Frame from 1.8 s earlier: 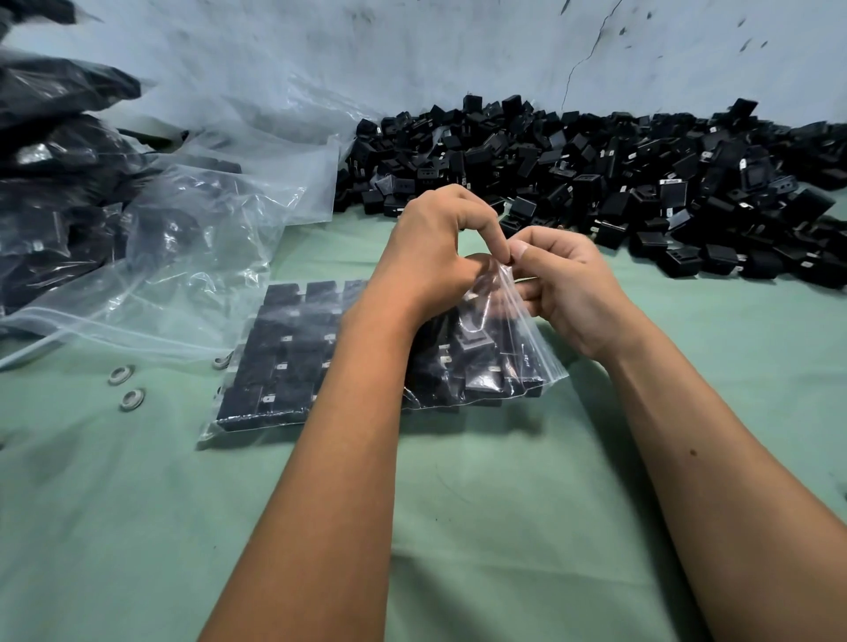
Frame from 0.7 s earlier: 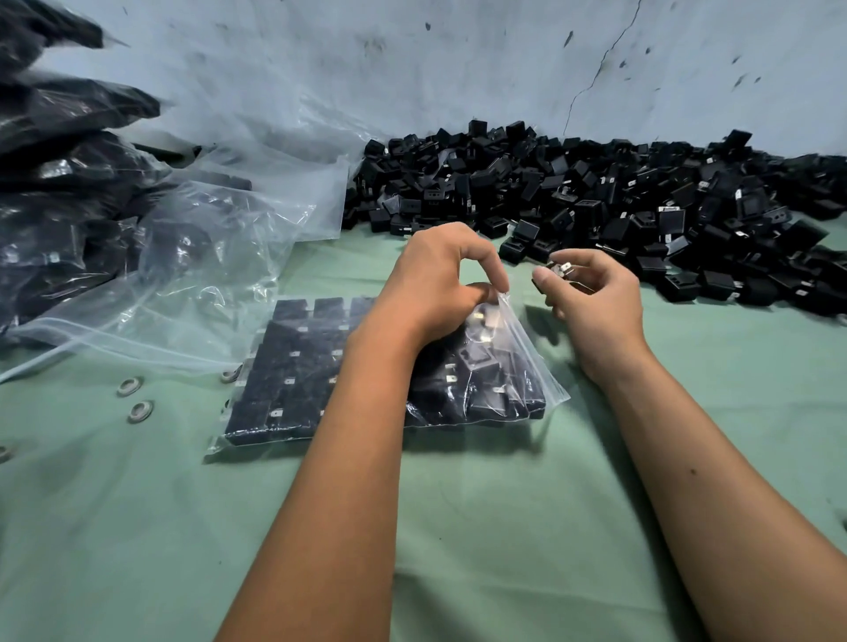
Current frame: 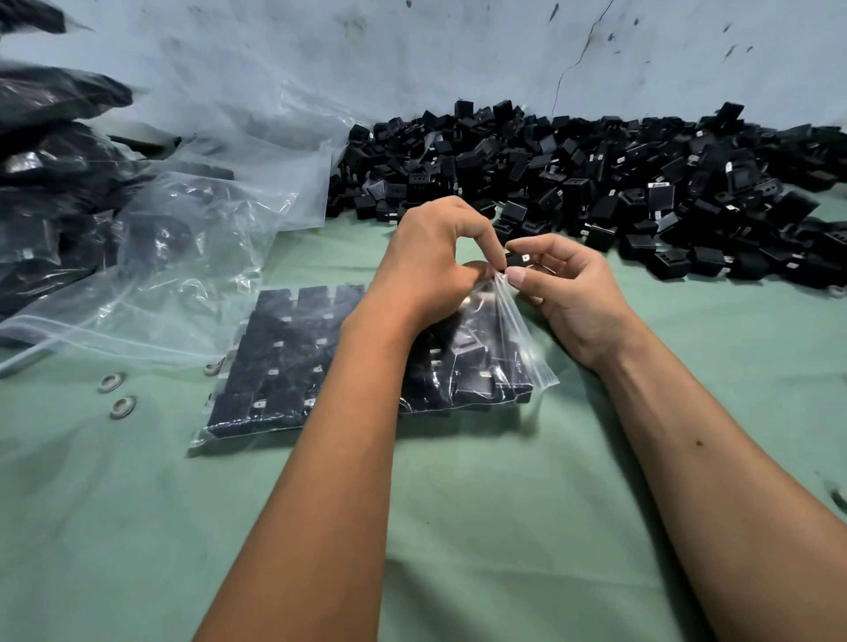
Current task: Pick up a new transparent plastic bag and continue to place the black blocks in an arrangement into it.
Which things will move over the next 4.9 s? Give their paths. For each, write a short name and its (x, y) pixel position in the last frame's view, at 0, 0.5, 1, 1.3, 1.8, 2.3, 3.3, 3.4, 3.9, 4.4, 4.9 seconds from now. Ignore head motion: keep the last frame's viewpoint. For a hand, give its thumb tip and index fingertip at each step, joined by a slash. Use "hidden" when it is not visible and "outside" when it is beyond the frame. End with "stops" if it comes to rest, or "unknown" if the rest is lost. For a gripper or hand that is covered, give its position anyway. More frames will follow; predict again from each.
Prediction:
black plug block: hidden hidden hidden hidden hidden hidden (536, 257) (529, 260) (510, 279) hidden hidden
right hand: (504, 281)/(511, 252) (483, 303)/(488, 278) (527, 253)/(528, 266) (529, 247)/(525, 275) (548, 239)/(539, 258) (503, 255)/(496, 209) (517, 258)/(535, 247) (503, 277)/(518, 247) (483, 300)/(490, 270) (530, 284)/(519, 257) (515, 277)/(511, 272)

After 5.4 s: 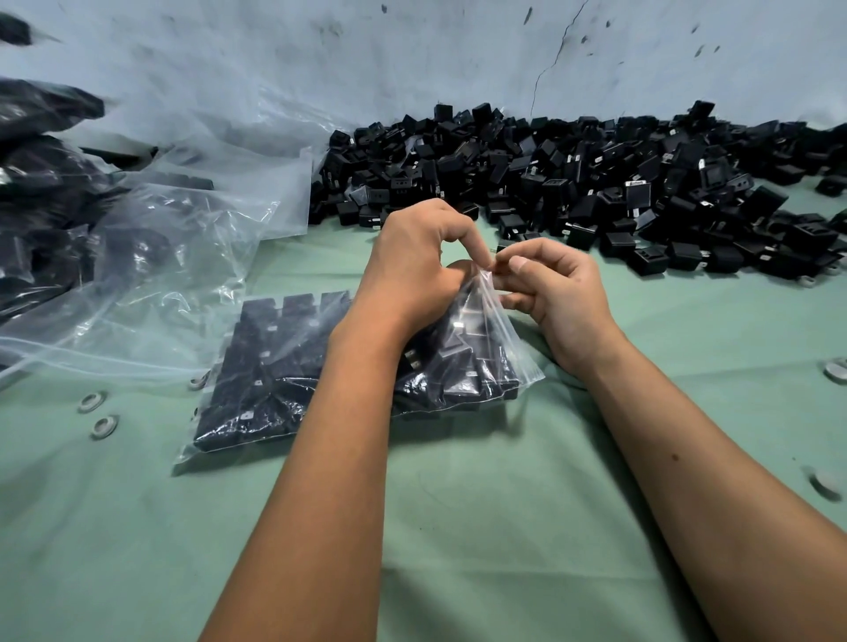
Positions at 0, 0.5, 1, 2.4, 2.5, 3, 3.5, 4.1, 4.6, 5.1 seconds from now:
black plug block: (507, 246) (507, 246) (511, 272) hidden hidden hidden hidden hidden hidden hidden
right hand: (508, 266)/(497, 263) (565, 250)/(553, 257) (498, 285)/(495, 261) (488, 265)/(481, 270) (485, 269)/(486, 277) (491, 270)/(484, 273) (481, 290)/(477, 300) (488, 287)/(485, 295) (502, 288)/(495, 299) (512, 267)/(507, 274)

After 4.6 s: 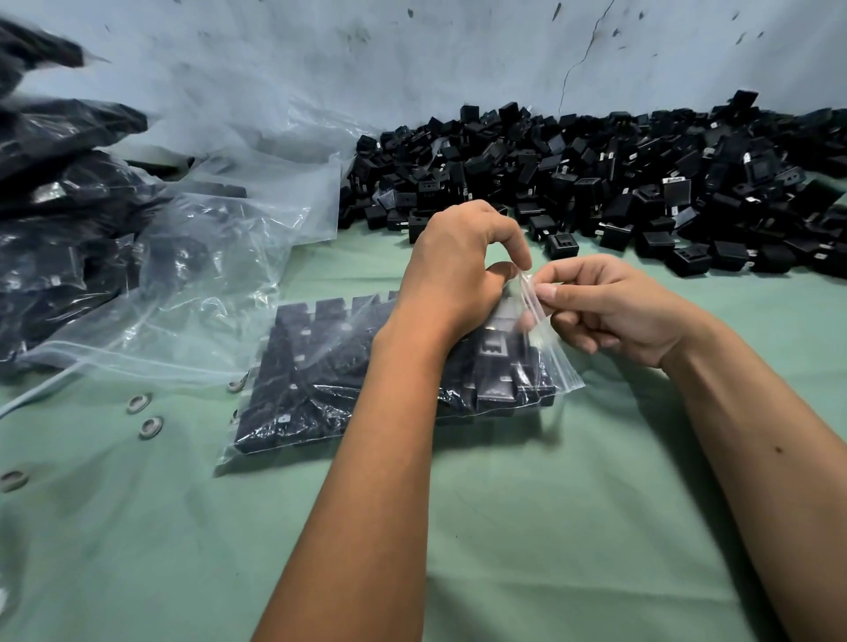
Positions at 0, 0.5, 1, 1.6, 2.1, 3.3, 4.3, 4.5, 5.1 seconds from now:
black plug block: (561, 245) (561, 245) (561, 245) (563, 254) (553, 271) hidden hidden hidden hidden
left hand: (510, 270)/(526, 262) (514, 277)/(530, 267) (512, 297)/(533, 289) (512, 294)/(534, 286) (512, 292)/(534, 287) (510, 280)/(524, 268) (513, 290)/(531, 282) stops
right hand: (535, 291)/(528, 303) (544, 270)/(539, 277) (524, 290)/(537, 242) (555, 254)/(587, 254) (535, 285)/(551, 228) (530, 299)/(527, 289) (570, 273)/(574, 263) (561, 272)/(562, 242) (523, 247)/(543, 229)

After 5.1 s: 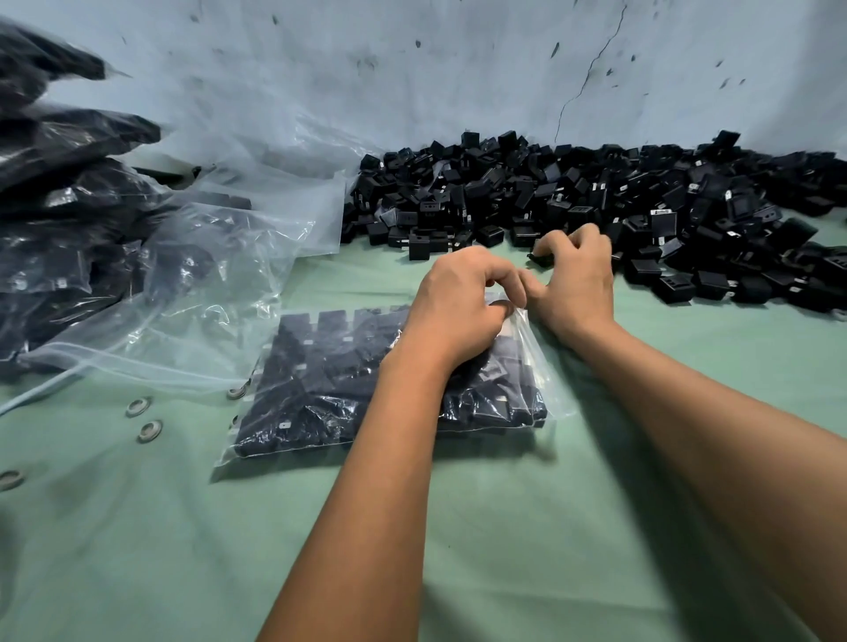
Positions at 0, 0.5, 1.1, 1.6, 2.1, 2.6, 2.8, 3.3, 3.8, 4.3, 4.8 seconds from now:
black plug block: (541, 255) (543, 264) (545, 276) hidden hidden hidden hidden hidden hidden hidden hidden
black plug block: (675, 287) (675, 287) (675, 287) (675, 287) (675, 287) (675, 287) (675, 287) (622, 295) (573, 302) (545, 322) hidden
left hand: (506, 309)/(523, 301) (503, 310)/(524, 303) (507, 307)/(524, 301) (501, 297)/(520, 289) (421, 272)/(435, 266) (456, 288)/(455, 293) (461, 290)/(458, 295) (498, 287)/(459, 285) (488, 295)/(543, 294) (509, 302)/(524, 292) (511, 301)/(526, 290)
right hand: (519, 269)/(538, 253) (518, 274)/(521, 250) (545, 268)/(545, 266) (502, 313)/(500, 297) (510, 311)/(511, 302) (506, 313)/(505, 306) (503, 318)/(495, 310) (609, 282)/(612, 271) (551, 309)/(548, 288) (535, 343)/(523, 309) (525, 361)/(511, 337)

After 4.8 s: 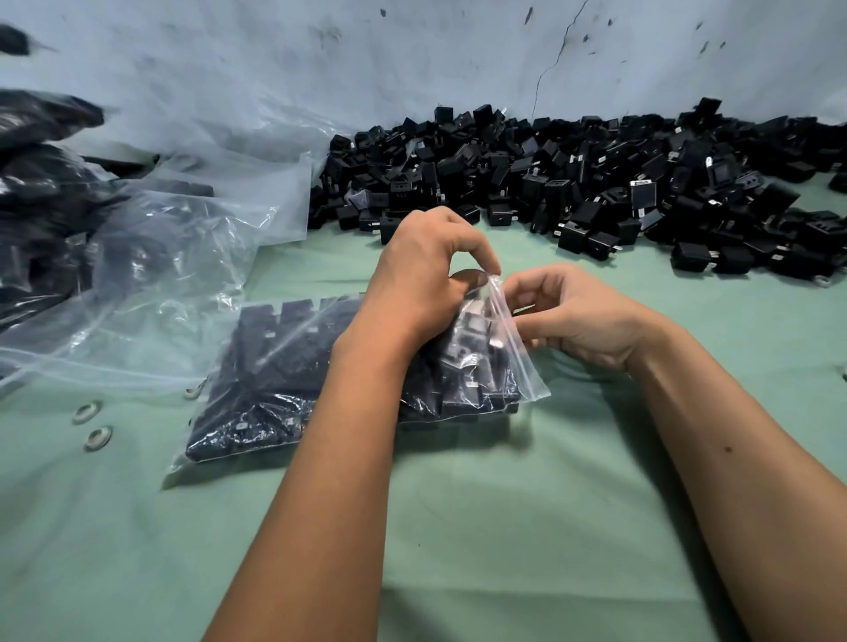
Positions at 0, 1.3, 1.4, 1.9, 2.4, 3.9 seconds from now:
black plug block: (602, 245) (602, 245) (584, 252) (504, 283) hidden hidden
left hand: (483, 280)/(498, 269) (487, 289)/(500, 278) (488, 288)/(500, 277) (482, 279)/(493, 264) (413, 237)/(425, 228) (451, 273)/(512, 272)
right hand: (498, 343)/(484, 319) (575, 264)/(600, 228) (567, 267)/(593, 230) (499, 274)/(492, 295) (489, 293)/(496, 308) (528, 275)/(530, 230)

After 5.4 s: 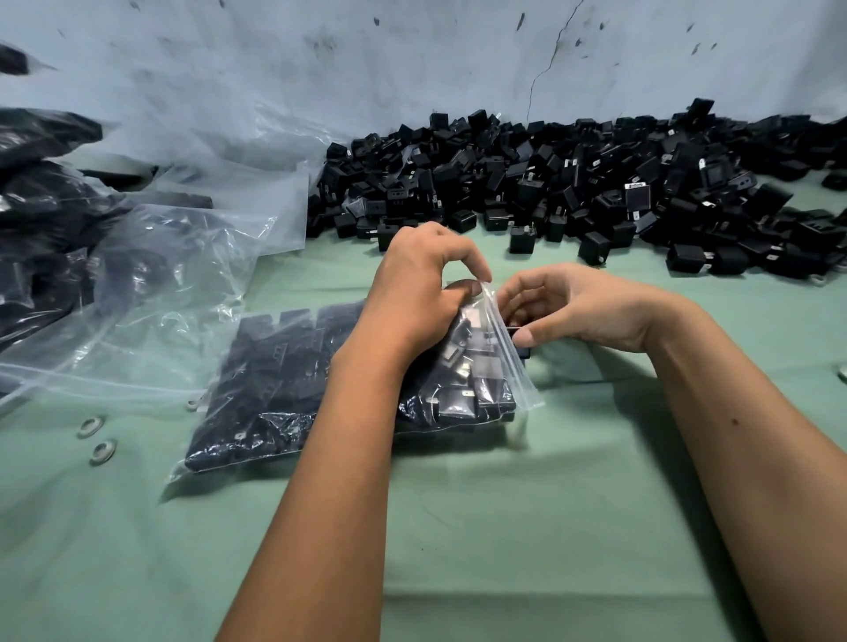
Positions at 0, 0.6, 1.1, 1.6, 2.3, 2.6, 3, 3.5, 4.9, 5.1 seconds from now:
black plug block: (520, 342) (516, 301) (512, 313) hidden hidden hidden hidden hidden hidden hidden
left hand: (479, 288)/(489, 275) (479, 287)/(491, 273) (476, 288)/(488, 275) (479, 284)/(489, 276) (475, 282)/(491, 274) (476, 280)/(490, 271) (474, 279)/(488, 270) (420, 269)/(428, 275) (447, 275)/(446, 281) (447, 274)/(446, 281)
right hand: (518, 346)/(496, 317) (502, 277)/(517, 261) (513, 331)/(503, 314) (501, 317)/(487, 299) (483, 334)/(475, 329) (481, 337)/(476, 339) (472, 341)/(470, 342) (489, 294)/(482, 311) (512, 375)/(515, 366) (517, 391)/(523, 372)

